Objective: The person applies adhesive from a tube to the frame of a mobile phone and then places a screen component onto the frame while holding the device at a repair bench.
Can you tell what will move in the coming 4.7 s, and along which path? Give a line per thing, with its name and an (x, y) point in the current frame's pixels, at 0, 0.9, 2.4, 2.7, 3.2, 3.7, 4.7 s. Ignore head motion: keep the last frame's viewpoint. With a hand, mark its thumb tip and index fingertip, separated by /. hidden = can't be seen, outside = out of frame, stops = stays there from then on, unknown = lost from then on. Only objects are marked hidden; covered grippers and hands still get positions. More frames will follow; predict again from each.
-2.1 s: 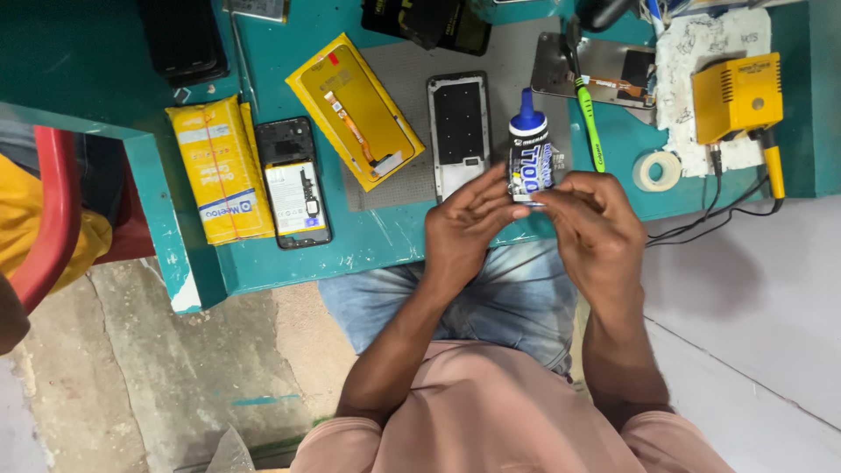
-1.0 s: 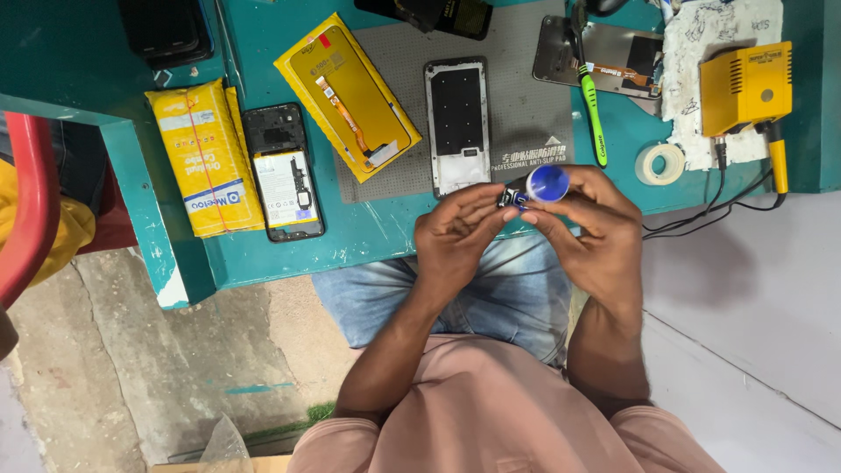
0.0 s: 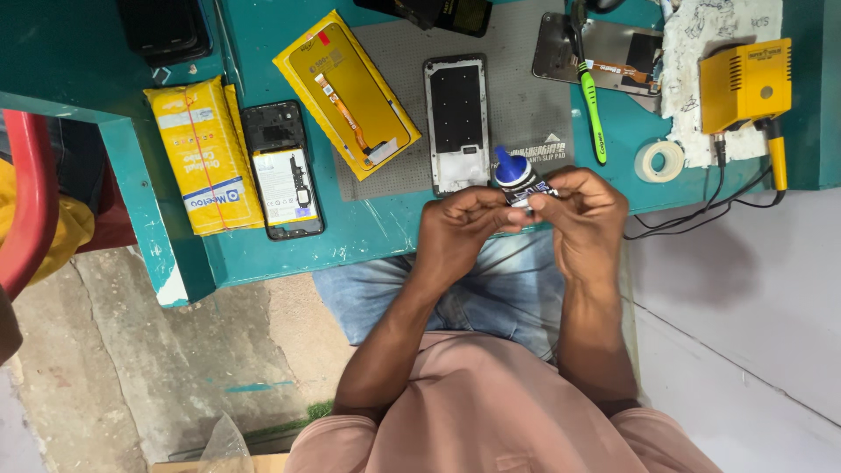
black adhesive tube with blue nozzle: (522, 188) (512, 233) (454, 45) (470, 108) (491, 97) (509, 96) (517, 103)
replacement screen on yellow sleeve: (346, 95) (346, 95) (346, 95) (346, 95) (346, 95) (334, 81) (311, 80)
small blue tube cap: (502, 158) (476, 237) (409, 42) (426, 115) (444, 106) (459, 98) (469, 104)
left hand: (508, 208)/(513, 200) (472, 243)/(479, 225) (410, 59)/(416, 18) (426, 124)/(424, 104) (443, 123)/(452, 89) (378, 137)/(367, 46) (388, 160)/(402, 57)
right hand: (532, 193)/(544, 183) (514, 235)/(513, 207) (474, 43)/(477, 7) (475, 114)/(475, 86) (495, 108)/(500, 77) (509, 105)/(514, 77) (516, 108)/(521, 84)

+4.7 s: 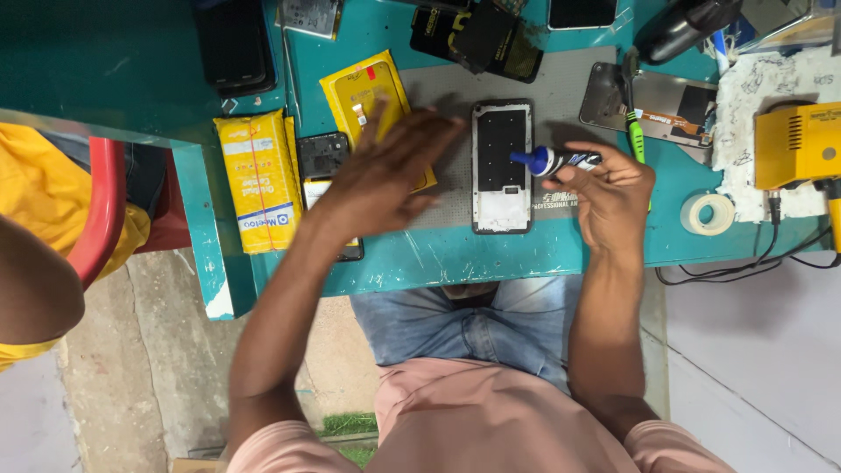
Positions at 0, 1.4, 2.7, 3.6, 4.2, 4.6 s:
black adhesive tube with blue nozzle: (564, 160) (558, 151) (551, 147) (531, 147) (551, 119) (545, 121)
black and silver phone frame: (502, 167) (499, 165) (512, 169) (495, 179) (477, 190) (477, 194)
small blue tube cap: (518, 158) (579, 94) stops
left hand: (438, 205)/(462, 118) (471, 161)/(463, 126) (518, 224)/(472, 93) (504, 265)/(482, 110) (497, 262)/(471, 118) (496, 269)/(471, 127)
right hand: (562, 165)/(569, 143) (555, 160)/(570, 139) (551, 148)/(555, 134) (530, 141)/(540, 126) (542, 113)/(559, 87) (534, 121)/(552, 94)

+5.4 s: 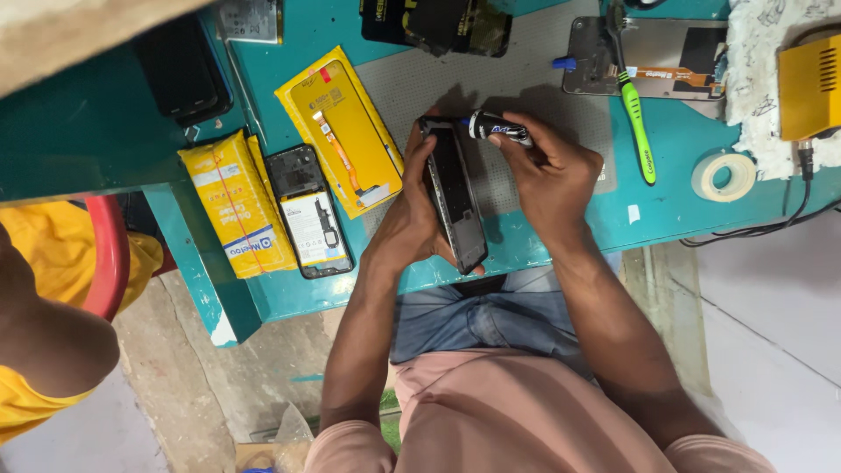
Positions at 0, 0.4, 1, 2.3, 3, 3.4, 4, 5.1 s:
black adhesive tube with blue nozzle: (498, 127) (496, 131) (489, 135) (480, 160) stops
black and silver phone frame: (455, 196) (459, 198) (453, 201) (439, 224) (446, 222) stops
left hand: (479, 275)/(422, 143) (466, 250)/(438, 144) (441, 222)/(430, 147) (465, 304)/(413, 172) (458, 288)/(424, 173) (459, 285)/(424, 175) (436, 233)/(427, 171) (429, 241)/(425, 176)
right hand: (496, 136)/(509, 109) (493, 141)/(506, 115) (485, 142)/(498, 117) (467, 153)/(474, 124) (465, 161)/(472, 133) (467, 163)/(476, 138) stops

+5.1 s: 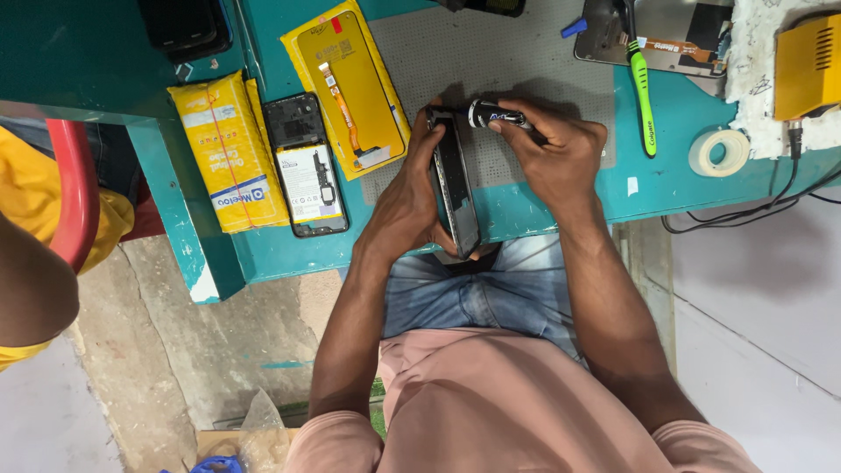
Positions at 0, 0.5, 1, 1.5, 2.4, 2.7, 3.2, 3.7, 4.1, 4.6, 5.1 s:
black adhesive tube with blue nozzle: (498, 116) (498, 116) (497, 118) (496, 119) (496, 124) (497, 126) (498, 131) (499, 135) (499, 139) (501, 143) (501, 149)
left hand: (432, 204)/(436, 131) (430, 195)/(436, 127) (432, 191)/(434, 128) (437, 199)/(435, 126) (435, 202)/(434, 127) (432, 196)/(435, 127) (433, 181)/(434, 125) (435, 181)/(435, 123) stops
right hand: (489, 112)/(498, 85) (487, 110)/(494, 86) (493, 120)/(501, 96) (494, 123)/(502, 99) (494, 128)/(504, 107) (497, 131)/(505, 111) (496, 135)/(504, 114) (496, 139)/(505, 118) (498, 143)/(507, 122) (497, 148)/(506, 128) (498, 154)/(508, 134)

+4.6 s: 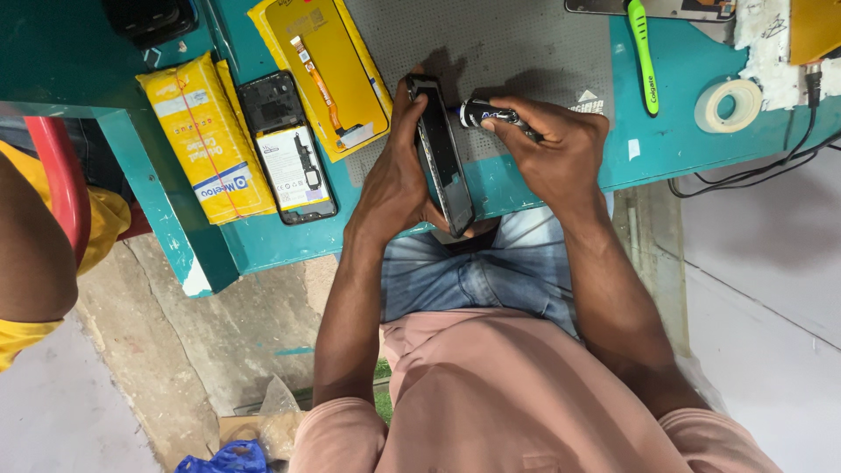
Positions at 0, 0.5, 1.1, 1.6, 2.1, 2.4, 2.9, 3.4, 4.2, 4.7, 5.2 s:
black adhesive tube with blue nozzle: (490, 114) (491, 121) (493, 128) (494, 129) (494, 133) (494, 133) (495, 136) (494, 139) (495, 143) (495, 146) (497, 149)
right hand: (487, 119)/(494, 97) (488, 126)/(497, 103) (489, 131)/(498, 109) (491, 134)/(500, 112) (491, 137)/(500, 116) (489, 139)/(501, 117) (492, 142)/(501, 119) (492, 144)/(501, 123) (491, 150)/(501, 129) stops

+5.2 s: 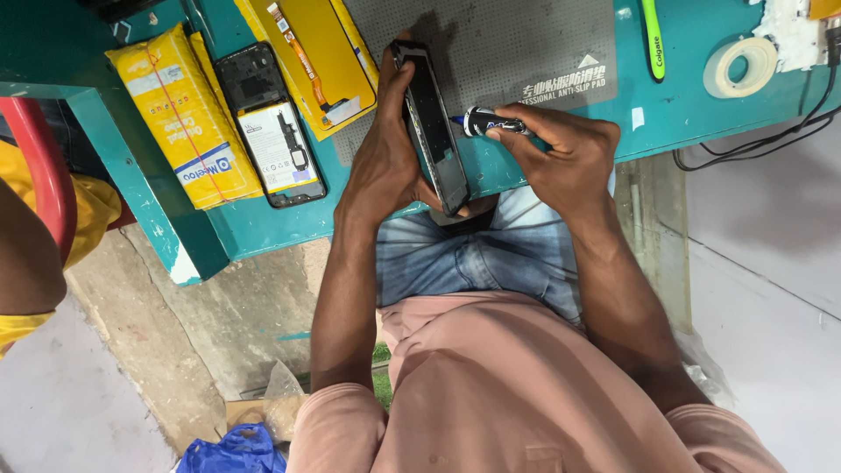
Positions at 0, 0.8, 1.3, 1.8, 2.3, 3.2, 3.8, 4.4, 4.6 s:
black adhesive tube with blue nozzle: (494, 124) (495, 130) (496, 129) (495, 132) (496, 138) (500, 155) (507, 171) (510, 182) (511, 184)
left hand: (427, 145)/(404, 68) (427, 145)/(399, 65) (428, 147)/(399, 63) (425, 142)/(401, 64) (430, 149)/(398, 65) (444, 177)/(399, 68) (450, 172)/(403, 67) (440, 155)/(401, 68) (443, 161)/(401, 66)
right hand: (493, 129)/(502, 106) (492, 136)/(503, 113) (495, 134)/(507, 111) (493, 137)/(504, 113) (495, 143)/(505, 122) (499, 160)/(508, 138) (504, 177)/(514, 156) (506, 190)/(518, 166) (508, 192)/(519, 168)

